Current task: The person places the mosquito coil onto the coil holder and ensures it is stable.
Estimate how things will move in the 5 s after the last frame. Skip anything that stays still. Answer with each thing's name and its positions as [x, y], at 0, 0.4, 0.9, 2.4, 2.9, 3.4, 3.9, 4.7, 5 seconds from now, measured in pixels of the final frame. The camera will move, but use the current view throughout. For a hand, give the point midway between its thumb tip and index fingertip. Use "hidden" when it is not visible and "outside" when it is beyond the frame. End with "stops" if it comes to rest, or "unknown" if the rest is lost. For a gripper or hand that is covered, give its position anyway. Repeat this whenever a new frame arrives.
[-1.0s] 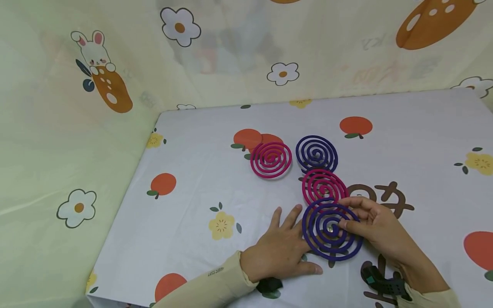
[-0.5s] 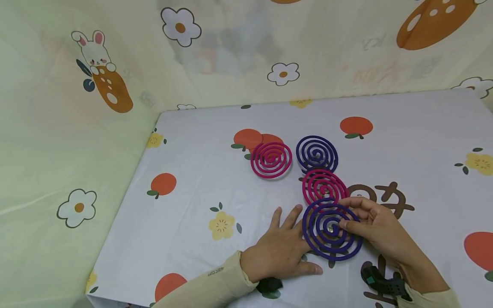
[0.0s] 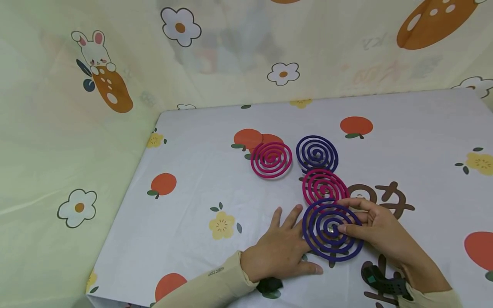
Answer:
right hand: [343, 212] [344, 211] [343, 211] [342, 211] [343, 209] [343, 211] [343, 211] [342, 216] [350, 227]

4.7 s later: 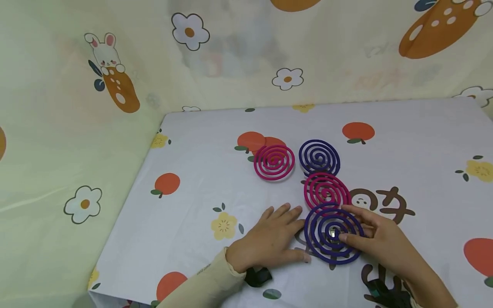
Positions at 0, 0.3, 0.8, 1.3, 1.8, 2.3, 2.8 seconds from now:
purple spiral mosquito coil with metal holder: [334, 234] [334, 233] [325, 243] [302, 242] [279, 218] [273, 206] hidden
left hand: [316, 236] [317, 235] [312, 238] [290, 236] [273, 216] [269, 205] unknown
right hand: [343, 218] [351, 230] [343, 241] [319, 239] [302, 219] [295, 207] unknown

